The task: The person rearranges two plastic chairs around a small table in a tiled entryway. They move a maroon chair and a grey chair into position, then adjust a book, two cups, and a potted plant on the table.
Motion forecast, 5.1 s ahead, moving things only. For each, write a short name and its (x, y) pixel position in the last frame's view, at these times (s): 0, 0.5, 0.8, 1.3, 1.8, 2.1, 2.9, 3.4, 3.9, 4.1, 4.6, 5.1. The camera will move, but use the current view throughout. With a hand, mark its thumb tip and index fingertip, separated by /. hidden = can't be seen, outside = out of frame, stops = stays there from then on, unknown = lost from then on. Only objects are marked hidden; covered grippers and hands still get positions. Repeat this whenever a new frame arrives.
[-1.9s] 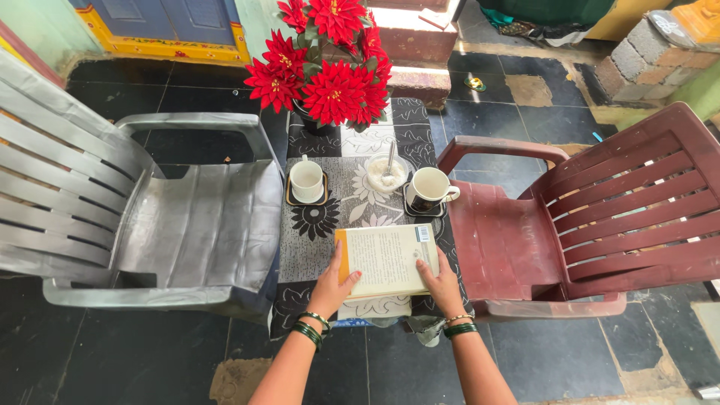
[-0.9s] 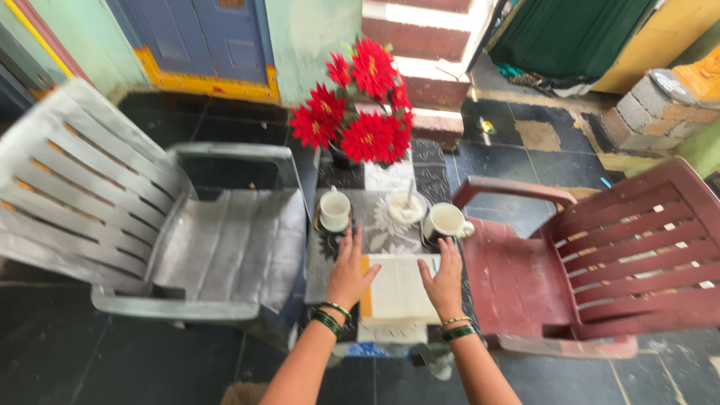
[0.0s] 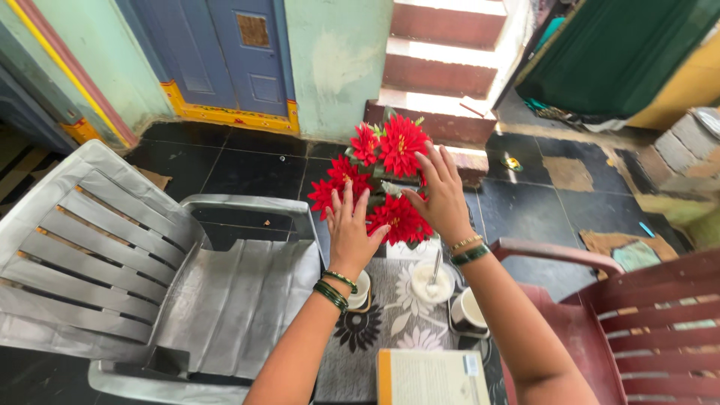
potted plant with red flowers: (380, 189) (383, 186) (397, 178) (452, 177) (460, 177) (459, 175) (398, 166) (378, 169) (378, 166) (390, 164) stops
left hand: (389, 228)/(365, 190) (381, 193)/(373, 191) (386, 166)/(379, 168) (426, 150)/(420, 145) (434, 145)/(428, 140) (430, 146)/(424, 142) (369, 129)/(363, 127) (348, 141)/(343, 135) (359, 167)/(352, 147) (366, 189)/(361, 169) (355, 265)/(343, 247) (344, 292)/(335, 277)
right hand: (404, 191)/(418, 152) (415, 144)/(413, 141) (432, 120)/(431, 123) (481, 115)/(480, 117) (496, 129)/(496, 126) (496, 134)/(497, 125) (447, 121)/(440, 114) (416, 134)/(411, 125) (404, 155)/(409, 131) (408, 172)/(416, 145) (372, 287)/(389, 254) (356, 327)/(379, 277)

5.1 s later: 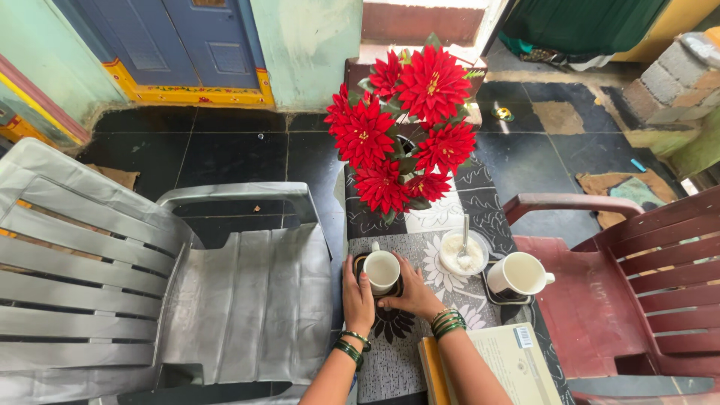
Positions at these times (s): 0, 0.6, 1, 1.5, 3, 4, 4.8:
left hand: (364, 274)/(350, 257) (374, 282)/(350, 262) (378, 298)/(353, 272) (312, 329)/(295, 301) (207, 349)/(191, 327) (219, 370)/(204, 352) (300, 346)/(282, 319)
right hand: (379, 307)/(396, 252) (379, 302)/(397, 249) (387, 304)/(403, 248) (352, 323)/(381, 290) (230, 351)/(248, 316) (244, 355)/(261, 322) (301, 342)/(310, 313)

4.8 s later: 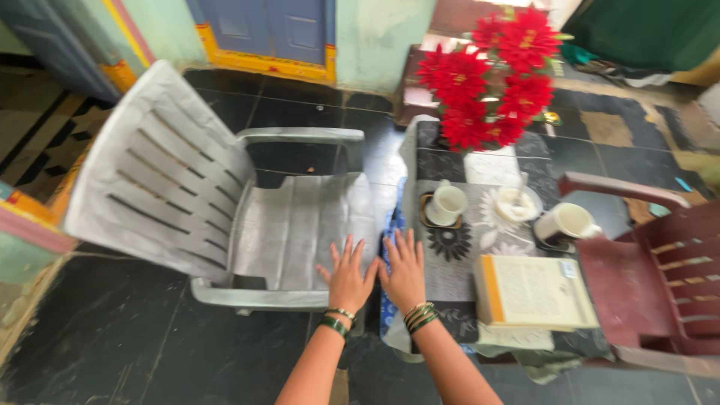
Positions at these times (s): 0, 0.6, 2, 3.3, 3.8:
left hand: (377, 265)/(362, 243) (527, 290)/(513, 264) (526, 284)/(512, 263) (476, 234)/(448, 216) (529, 235)/(498, 224)
right hand: (379, 261)/(388, 239) (517, 284)/(520, 260) (520, 282)/(524, 266) (494, 192)/(481, 199) (535, 199)/(527, 200)

